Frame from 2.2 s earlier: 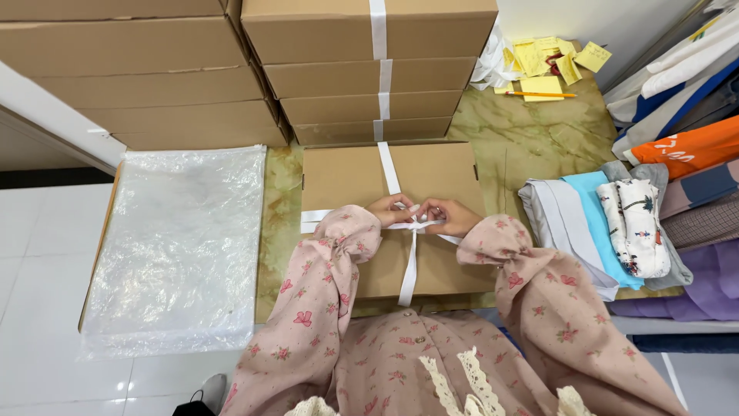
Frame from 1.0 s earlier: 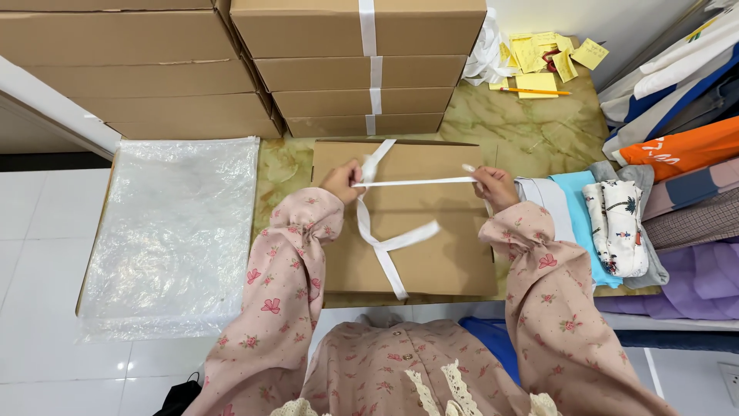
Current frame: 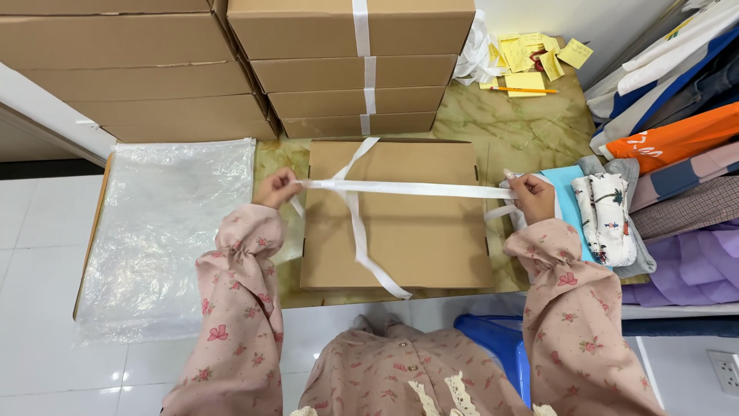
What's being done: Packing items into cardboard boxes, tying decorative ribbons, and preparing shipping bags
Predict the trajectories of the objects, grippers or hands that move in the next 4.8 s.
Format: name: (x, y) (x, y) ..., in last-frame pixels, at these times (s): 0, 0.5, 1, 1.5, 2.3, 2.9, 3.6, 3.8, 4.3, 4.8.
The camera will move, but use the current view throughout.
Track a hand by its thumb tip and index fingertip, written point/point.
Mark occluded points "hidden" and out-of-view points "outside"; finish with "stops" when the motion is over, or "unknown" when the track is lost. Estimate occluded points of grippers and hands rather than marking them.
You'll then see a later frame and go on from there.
white ribbon: (387, 187) (394, 208) (393, 208) (394, 244) (393, 249) (406, 227) (404, 242) (427, 241) (450, 229) (504, 251)
left hand: (304, 185)/(298, 185) (286, 185)/(278, 203) (260, 191)/(259, 207) (285, 240)/(275, 244) (310, 274)/(310, 273) (339, 281)/(337, 268) (415, 255)/(414, 253) (446, 254)/(449, 248) (449, 254)/(445, 225) (455, 265)/(453, 268)
right hand: (510, 177)/(510, 187) (525, 185)/(525, 199) (538, 186)/(539, 197) (507, 237)/(517, 237) (488, 273)/(490, 268) (509, 269)/(504, 277) (483, 253)/(476, 266) (492, 249)/(479, 253) (471, 243)/(466, 252) (560, 237)/(560, 257)

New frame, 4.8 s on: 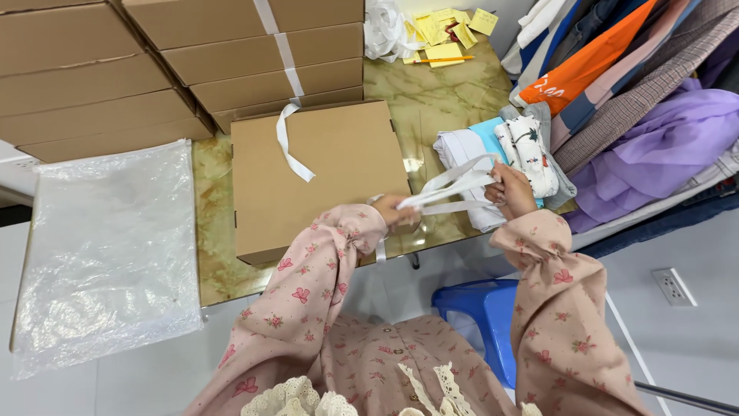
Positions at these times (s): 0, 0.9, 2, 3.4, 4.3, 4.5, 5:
white ribbon: (453, 187) (444, 181) (422, 197) (388, 138) (436, 63) (422, 21) (388, 14)
left hand: (415, 212)/(414, 216) (451, 185)/(451, 199) (385, 189)/(389, 202) (351, 100)/(358, 105) (397, 62)/(398, 61) (412, 47)/(409, 43) (387, 41)/(378, 41)
right hand: (493, 161)/(496, 178) (441, 194)/(434, 191) (443, 187)/(429, 159) (399, 124)/(399, 120) (449, 35)/(448, 29) outside (391, 9)/(386, 5)

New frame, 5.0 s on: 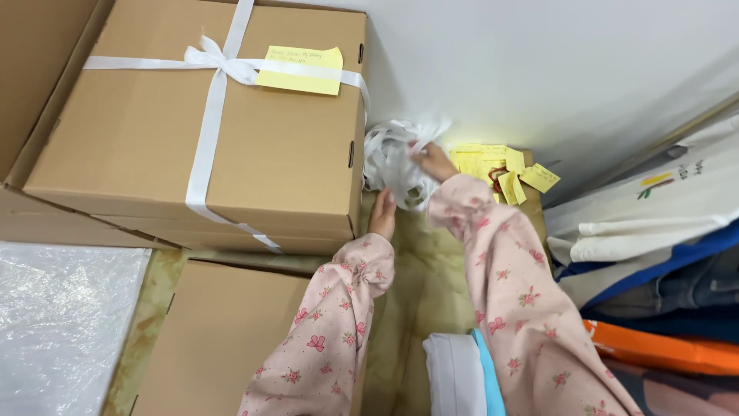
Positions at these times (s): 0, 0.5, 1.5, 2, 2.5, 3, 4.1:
brown cardboard box: (237, 344) (237, 344) (237, 344) (237, 344) (266, 361) (239, 403) outside
white ribbon: (404, 162) (413, 193) stops
left hand: (391, 197)/(386, 186) (405, 221)/(387, 222) (397, 239)/(407, 232) (157, 342)/(160, 328) (146, 415)/(164, 399) outside outside
right hand: (409, 157)/(407, 147) (448, 192)/(440, 181) (480, 247)/(472, 232) (423, 406)/(420, 388) outside outside outside

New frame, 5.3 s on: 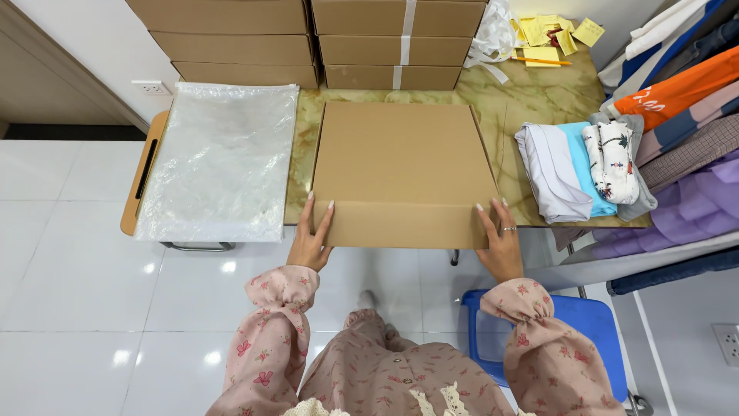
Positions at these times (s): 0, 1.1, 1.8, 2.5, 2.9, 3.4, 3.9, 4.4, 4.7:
brown cardboard box: (402, 173) (408, 157) (404, 109) (404, 111) (408, 125) stops
rolled white cloth in clear plastic bag: hidden (399, 159) (399, 159) (399, 159) (399, 159) (399, 159) (401, 164) (398, 173) (403, 181)
left hand: (331, 241)/(334, 204) (295, 112)/(284, 100) (297, 4)/(293, 11) (310, 76)/(305, 77) (319, 71)/(301, 57) (367, 182)/(348, 170) (353, 163)/(330, 161) (366, 166)/(334, 164) (365, 157)/(345, 172)
right hand: (475, 236)/(477, 207) (547, 108)/(555, 96) (504, 56)/(514, 57) (489, 87)/(497, 101) (481, 87)/(505, 73) (467, 173)/(472, 160) (458, 166)/(480, 157) (446, 165)/(455, 179) (450, 147)/(460, 159)

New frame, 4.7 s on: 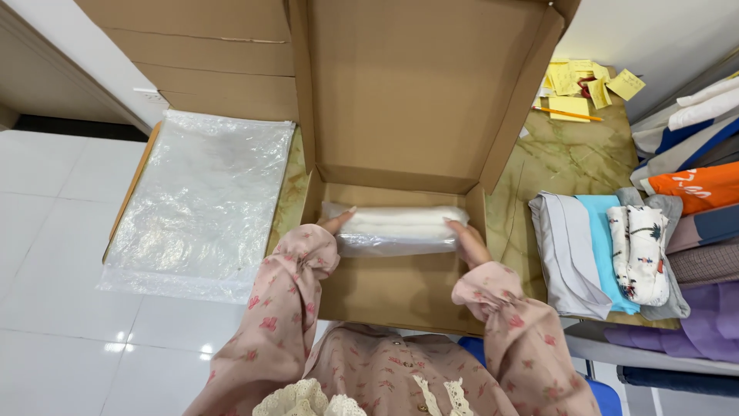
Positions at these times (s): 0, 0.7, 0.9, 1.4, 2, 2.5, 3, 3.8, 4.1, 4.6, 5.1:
brown cardboard box: (398, 179) (398, 179) (398, 179) (398, 179) (398, 179) (371, 199) (376, 255) (378, 256) (392, 237) stops
rolled white cloth in clear plastic bag: (395, 228) (267, 198) (238, 196) (251, 195) (211, 200) stops
left hand: (352, 206)/(331, 214) (176, 193)/(179, 207) (110, 210)/(139, 199) (180, 194)/(166, 193) (278, 175)/(274, 158) (289, 163)/(290, 168) (288, 213)/(291, 205) (294, 267)/(278, 248) (313, 244)/(296, 235) (307, 243)/(295, 252) (306, 246)/(301, 257)
right hand: (442, 212)/(455, 219) (298, 188)/(305, 187) (267, 202)/(288, 188) (275, 208)/(294, 189) (311, 215)/(317, 200) (414, 255)/(420, 241) (475, 371)/(488, 319) (450, 292)/(466, 267) (469, 261)/(487, 254) (473, 290)/(476, 292) (453, 293)/(481, 280)

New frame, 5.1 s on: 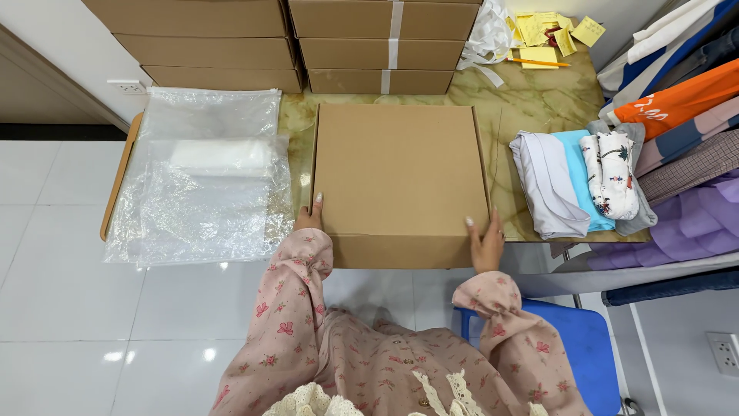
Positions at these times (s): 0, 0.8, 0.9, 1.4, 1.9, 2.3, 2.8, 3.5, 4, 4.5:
brown cardboard box: (398, 185) (401, 172) (401, 169) (260, 63) outside outside outside outside outside outside
left hand: (324, 194)/(317, 210) (325, 180)/(314, 197) (333, 176)/(324, 193) (153, 171)/(184, 195) outside/(2, 17) outside outside outside outside (146, 136)/(150, 130)
right hand: (470, 221)/(494, 207) (399, 249)/(395, 214) (401, 248)/(400, 208) (341, 176)/(332, 166) (216, 47)/(193, 24) outside outside outside outside (312, 109)/(315, 92)

